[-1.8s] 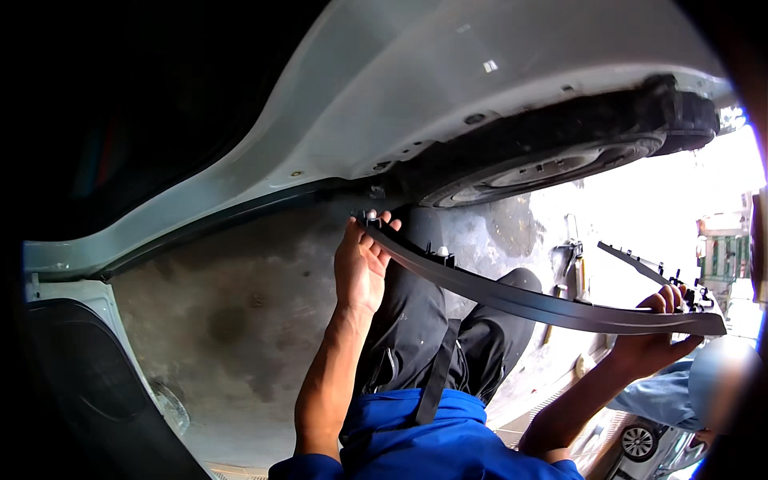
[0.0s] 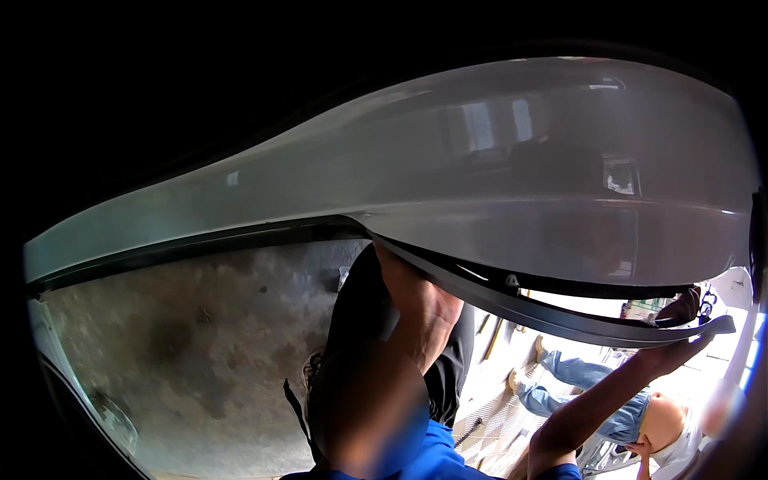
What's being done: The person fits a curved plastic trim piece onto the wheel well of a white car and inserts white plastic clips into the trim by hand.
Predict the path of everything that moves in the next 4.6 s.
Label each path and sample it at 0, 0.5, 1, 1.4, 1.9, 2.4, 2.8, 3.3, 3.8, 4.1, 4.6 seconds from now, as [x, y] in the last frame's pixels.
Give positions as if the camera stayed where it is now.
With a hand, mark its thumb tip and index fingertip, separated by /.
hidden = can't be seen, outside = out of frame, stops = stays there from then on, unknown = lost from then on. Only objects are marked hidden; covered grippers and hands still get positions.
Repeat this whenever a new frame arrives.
curved black plastic wheel arch trim: [648, 337] [664, 315] [664, 298] [664, 310] [679, 282] [665, 310] [659, 296] [662, 289] [664, 285] [670, 291] [672, 275]
left hand: [405, 220]/[418, 208] [383, 218]/[413, 191] [377, 223]/[410, 191] [376, 238]/[410, 210] [376, 218]/[411, 189] [378, 221]/[410, 194] [375, 226]/[409, 198] [384, 225]/[415, 196] [395, 244]/[415, 214] [420, 264]/[449, 233] [426, 247]/[482, 235]
right hand: [713, 318]/[699, 290] [706, 311]/[691, 277] [686, 317]/[675, 272] [495, 317]/[515, 297] [501, 289]/[518, 263] [514, 294]/[516, 289] [525, 293]/[524, 289] [527, 292]/[540, 281] [520, 282]/[526, 270] [525, 286]/[529, 276] [654, 345]/[657, 294]

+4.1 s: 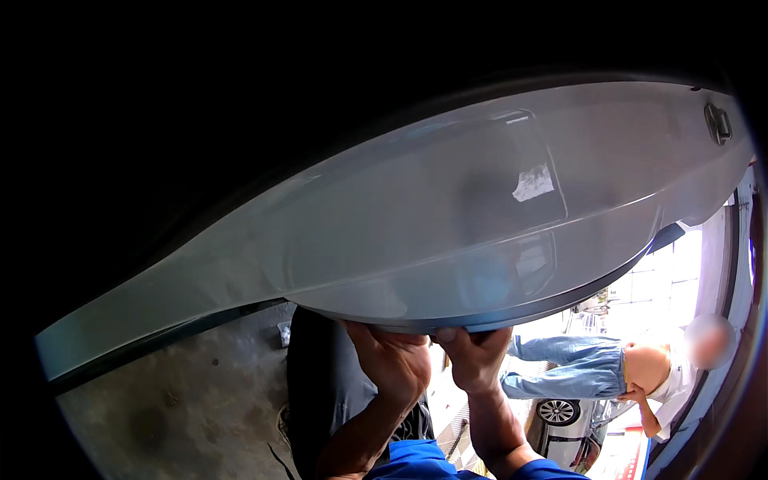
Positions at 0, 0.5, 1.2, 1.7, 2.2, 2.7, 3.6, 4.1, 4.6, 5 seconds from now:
curved black plastic wheel arch trim: [600, 284] [600, 269] [617, 258] [597, 250] [595, 247] [602, 266] [592, 284] [587, 289] [571, 360] [554, 374]
left hand: [339, 318]/[360, 280] [339, 302]/[389, 280] [310, 290]/[347, 260] [295, 279]/[342, 249] [297, 285]/[345, 246] [318, 282]/[360, 272] [318, 286]/[344, 276] [340, 337]/[382, 318] [455, 380]/[477, 354] [501, 357]/[514, 340]
right hand: [442, 320]/[446, 307] [599, 328]/[591, 280] [556, 267]/[594, 248] [373, 384]/[385, 356] [361, 380]/[377, 345] [433, 289]/[440, 292] [418, 303]/[414, 299] [457, 333]/[454, 323] [506, 380]/[481, 366] [503, 385]/[485, 381]

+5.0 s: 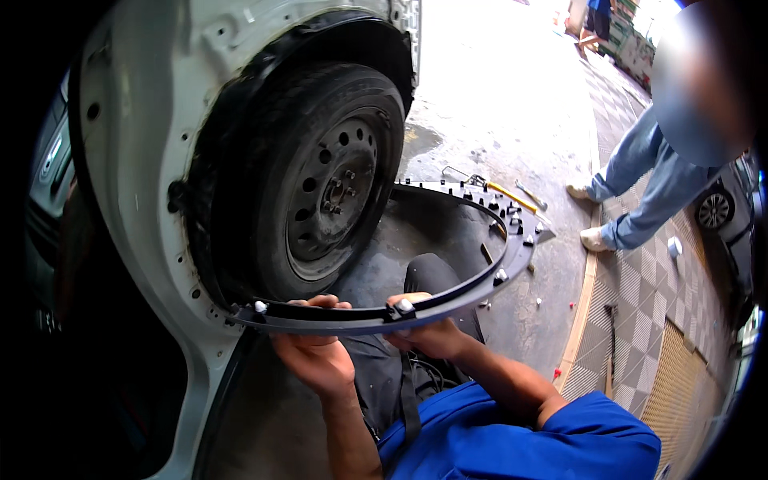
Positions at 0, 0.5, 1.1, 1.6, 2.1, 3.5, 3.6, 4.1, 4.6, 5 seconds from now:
curved black plastic wheel arch trim: [518, 254] [529, 239] [526, 266] [513, 275] [512, 272] [500, 287] [501, 287] [512, 266] [488, 274] [467, 285]
white plastic clip: [404, 306] [380, 280] [409, 335] [411, 361] [408, 354] [433, 351] [435, 350] [402, 364] [368, 364] [353, 369]
left hand: [275, 327]/[304, 298] [307, 310]/[300, 272] [339, 360]/[329, 318] [349, 391]/[313, 330] [327, 408]/[308, 375] [420, 479]/outside [418, 464]/[422, 466] [402, 389]/[410, 381] [349, 369]/[358, 351] [321, 361]/[314, 349]
right hand: [391, 329]/[398, 326] [381, 311]/[387, 326] [432, 349]/[403, 327] [435, 364]/[404, 344] [432, 361]/[403, 341] [451, 359]/[437, 361] [451, 357]/[435, 356] [426, 369]/[402, 354] [398, 374]/[376, 357] [467, 364]/[450, 371]

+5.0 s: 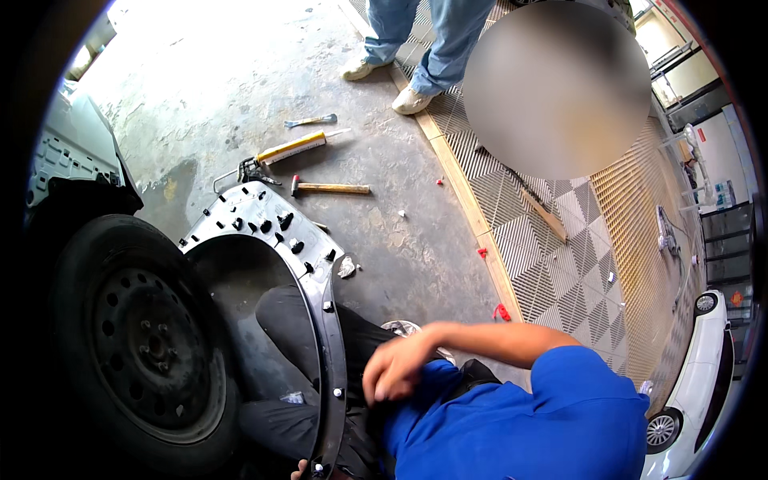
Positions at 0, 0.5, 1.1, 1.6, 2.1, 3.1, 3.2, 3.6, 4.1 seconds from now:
curved black plastic wheel arch trim: [319, 300] [325, 301] [327, 302] [312, 324] [306, 332] [301, 346] [301, 366] [302, 408] [310, 401]
white plastic clip: [402, 214] hidden hidden [349, 356] [320, 469] outside hidden hidden hidden
white plastic clip: [318, 467] [319, 470] [319, 473] [311, 474] [299, 477] [304, 479] [305, 475] hidden hidden
left hand: outside outside/[291, 472] outside/[289, 477] outside outside outside outside outside/[294, 475] outside/[307, 460]
right hand: [380, 399]/[377, 402] [401, 223]/[404, 205] [382, 270]/[384, 273] [372, 322]/[361, 317] [359, 392]/[336, 382] [350, 403]/[335, 398] [367, 407]/[352, 402] outside/[329, 455] [333, 452]/[336, 443]

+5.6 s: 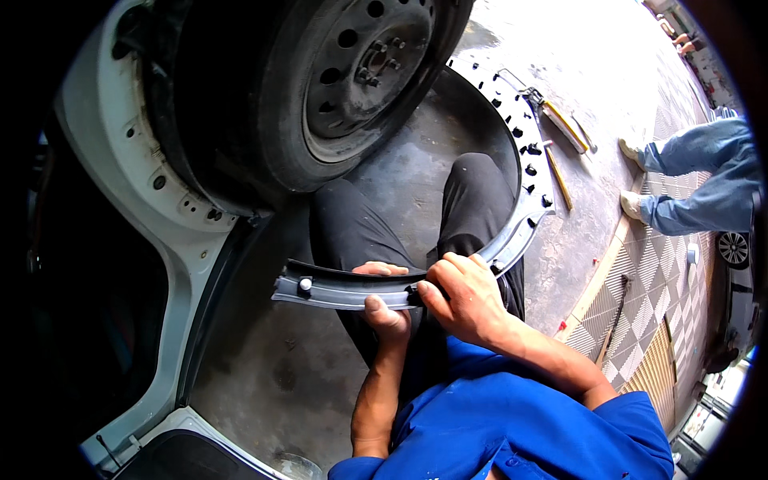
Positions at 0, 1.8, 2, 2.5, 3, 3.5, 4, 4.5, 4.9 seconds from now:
white plastic clip: hidden hidden hidden hidden [560, 276] [540, 283] [535, 285] [452, 284] [443, 285]
left hand: [368, 299]/[382, 267] [359, 290]/[379, 263] [355, 291]/[379, 266] [339, 288]/[371, 264] [341, 288]/[369, 264] [339, 288]/[369, 265] [346, 290]/[373, 264] [369, 297]/[388, 265] [379, 298]/[393, 262]
right hand: [425, 287]/[437, 284] [443, 268]/[440, 259] [532, 232]/[518, 243] [555, 264]/[552, 255] [574, 279]/[556, 267] [549, 287]/[535, 269] [541, 287]/[528, 275] [463, 292]/[463, 275] [451, 292]/[447, 276]

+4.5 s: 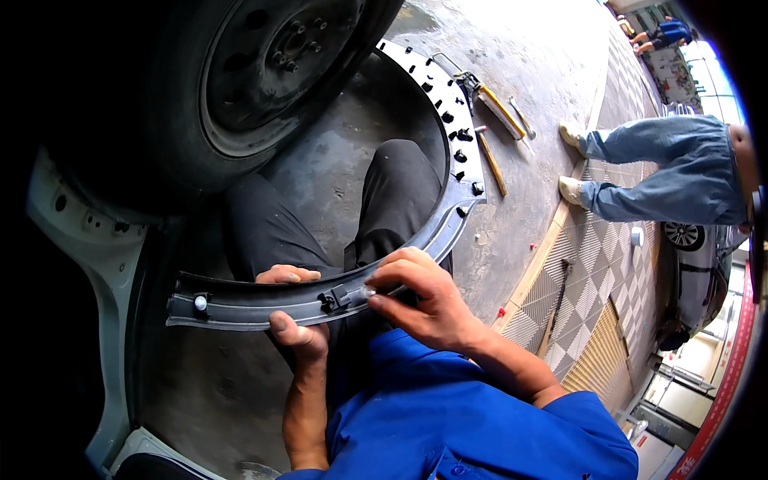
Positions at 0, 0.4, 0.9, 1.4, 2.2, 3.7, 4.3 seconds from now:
curved black plastic wheel arch trim: [454, 212] [432, 223] [419, 232] [422, 237] [421, 237] [455, 228] [431, 253]
white plastic clip: [366, 292] [356, 294] [356, 285] [349, 283] [347, 284] [301, 263] [295, 261]
left hand: [272, 316]/[295, 275] [281, 317]/[301, 271] [278, 310]/[298, 267] [270, 304]/[291, 262] [262, 299]/[285, 258] [187, 271]/[253, 242] [177, 288]/[245, 249]
right hand: [380, 299]/[378, 282] [365, 301]/[360, 283] [365, 296]/[364, 282] [362, 290]/[357, 277] [357, 307]/[353, 277] [327, 291]/[326, 270] [308, 277]/[286, 248]

